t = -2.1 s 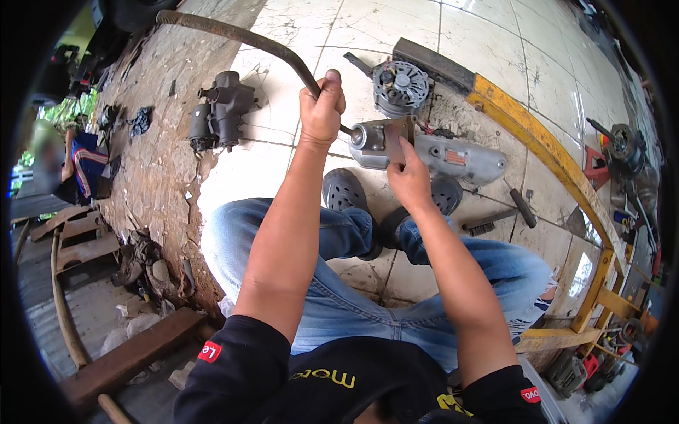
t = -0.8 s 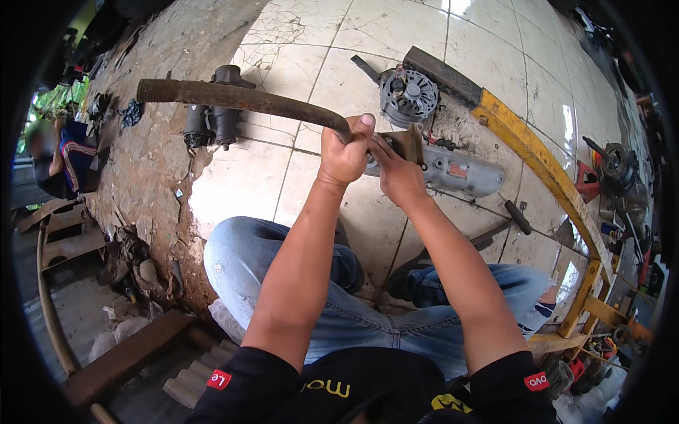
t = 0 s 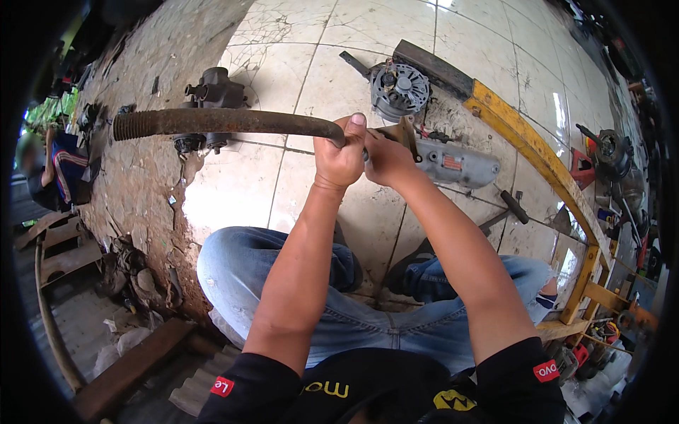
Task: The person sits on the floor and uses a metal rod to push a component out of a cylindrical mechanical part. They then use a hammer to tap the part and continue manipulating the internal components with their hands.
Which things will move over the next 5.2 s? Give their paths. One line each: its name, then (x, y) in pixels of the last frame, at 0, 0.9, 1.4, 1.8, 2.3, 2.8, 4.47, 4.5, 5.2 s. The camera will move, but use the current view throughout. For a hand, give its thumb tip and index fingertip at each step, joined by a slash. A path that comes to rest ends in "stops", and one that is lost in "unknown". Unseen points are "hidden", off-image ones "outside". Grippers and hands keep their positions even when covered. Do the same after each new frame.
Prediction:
bent metal gear lever with housing: (335, 134) (323, 145) (325, 135) (322, 134) (322, 134) (327, 133) (337, 121) (337, 120) (332, 124)
folded piece of sandpaper: (373, 135) (359, 144) (388, 142) (375, 142) (367, 137) (361, 130) (369, 126) stops
left hand: (356, 113)/(353, 147) (341, 116)/(342, 149) (341, 112)/(341, 144) (341, 110)/(338, 143) (343, 109)/(342, 142) (346, 109)/(344, 142) (357, 104)/(354, 139) (357, 104)/(355, 139) (350, 102)/(346, 134)
right hand: (375, 166)/(361, 140) (372, 183)/(363, 139) (391, 167)/(393, 144) (369, 186)/(376, 145) (366, 183)/(374, 141) (373, 169)/(365, 132) (375, 149)/(358, 121) (374, 152)/(358, 124) (383, 165)/(372, 129)

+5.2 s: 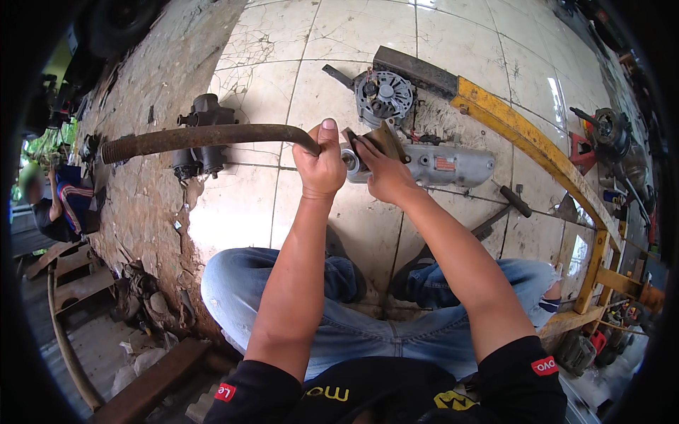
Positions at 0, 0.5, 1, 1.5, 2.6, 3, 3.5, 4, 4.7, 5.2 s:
folded piece of sandpaper: (354, 141) (361, 140) (364, 139) (359, 139) (364, 141) (352, 143) (352, 143) (354, 145) (368, 144) (367, 142)
right hand: (373, 175)/(359, 140) (377, 180)/(365, 143) (373, 182)/(367, 143) (375, 173)/(361, 141) (384, 166)/(364, 139) (366, 160)/(349, 145) (370, 175)/(350, 144) (367, 180)/(350, 146) (367, 191)/(368, 145) (365, 187)/(367, 143)

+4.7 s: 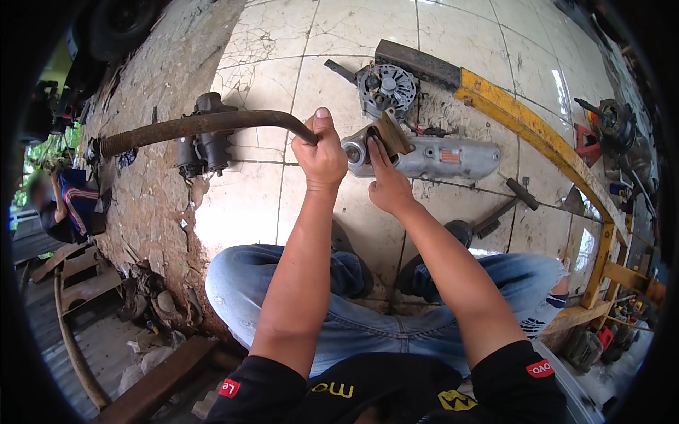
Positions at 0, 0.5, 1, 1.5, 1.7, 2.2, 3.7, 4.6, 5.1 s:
folded piece of sandpaper: (372, 137) (372, 135) (375, 154) (374, 150) (377, 146) (375, 145) (374, 144) (365, 141) (354, 140)
right hand: (373, 184)/(373, 138) (371, 180)/(372, 136) (377, 188)/(380, 151) (375, 182)/(377, 148) (378, 179)/(379, 148) (379, 177)/(378, 144) (374, 178)/(378, 141) (360, 184)/(367, 141) (361, 183)/(361, 139)

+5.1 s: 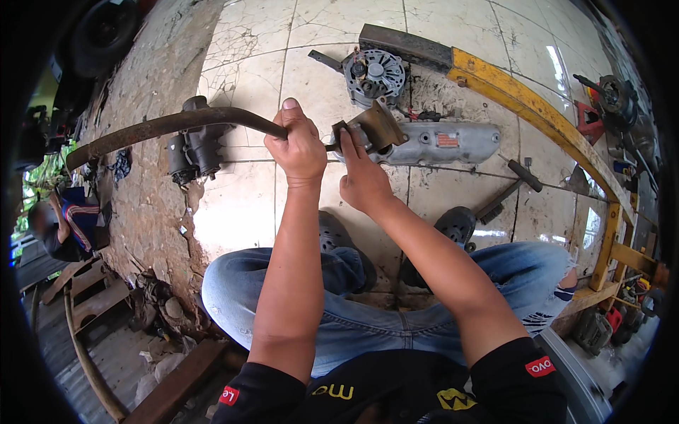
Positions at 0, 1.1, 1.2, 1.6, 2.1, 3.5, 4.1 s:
bent metal gear lever with housing: (280, 131) (237, 106) (205, 101) (251, 70) (336, 69) (309, 119) (296, 124)
folded piece of sandpaper: (343, 132) (486, 95) (491, 72) (511, 81) (540, 127) (422, 175) (409, 176)
left hand: (284, 99)/(303, 133) (246, 65)/(266, 108) (209, 56)/(236, 99) (228, 23)/(250, 65) (324, 24)/(335, 46) (309, 103)/(322, 110) (297, 112)/(317, 111)
right hand: (354, 176)/(350, 130) (481, 111)/(473, 99) (495, 91)/(485, 82) (507, 101)/(491, 105) (528, 136)/(512, 130) (397, 180)/(399, 173) (388, 186)/(388, 180)

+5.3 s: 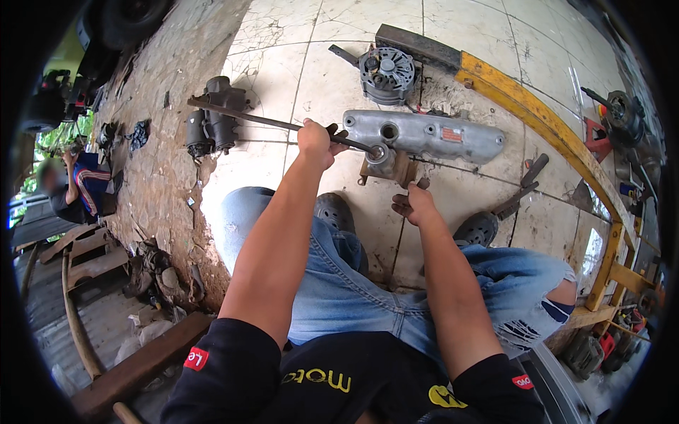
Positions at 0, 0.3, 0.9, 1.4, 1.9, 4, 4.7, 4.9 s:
bent metal gear lever with housing: (308, 130) (305, 123) (302, 124) (308, 137) (315, 144) (339, 155) (343, 154) (348, 155)
folded piece of sandpaper: (422, 184) (451, 150) (453, 123) (453, 127) (426, 123) (447, 119) (447, 118) (426, 131)
left hand: (309, 119)/(319, 125) (308, 119)/(314, 117) (305, 119)/(314, 116) (311, 132)/(319, 138) (322, 137)/(311, 125) (366, 144)/(361, 143) (366, 152)/(374, 149) (368, 152)/(375, 148)
right hand: (411, 180)/(405, 184) (433, 153)/(428, 153) (431, 125)/(429, 125) (433, 128)/(432, 129) (409, 123)/(407, 123) (433, 123)/(434, 129) (431, 123)/(442, 120) (423, 137)/(431, 121)

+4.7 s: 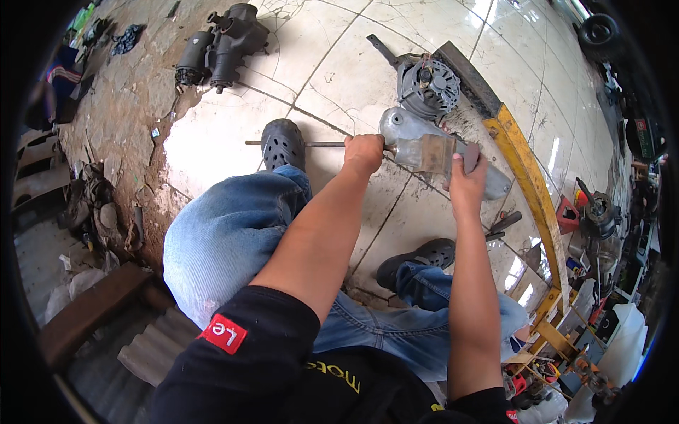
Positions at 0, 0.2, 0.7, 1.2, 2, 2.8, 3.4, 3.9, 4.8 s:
folded piece of sandpaper: (471, 158) (450, 162) (405, 153) (404, 139) (402, 136) (404, 140) (404, 147) (406, 142) (403, 142)
right hand: (457, 156)/(464, 156) (446, 166)/(457, 154) (410, 178)/(407, 153) (404, 173)/(405, 143) (402, 172)/(405, 138) (405, 175)/(405, 139) (401, 177)/(404, 149) (404, 167)/(407, 141) (397, 168)/(404, 141)

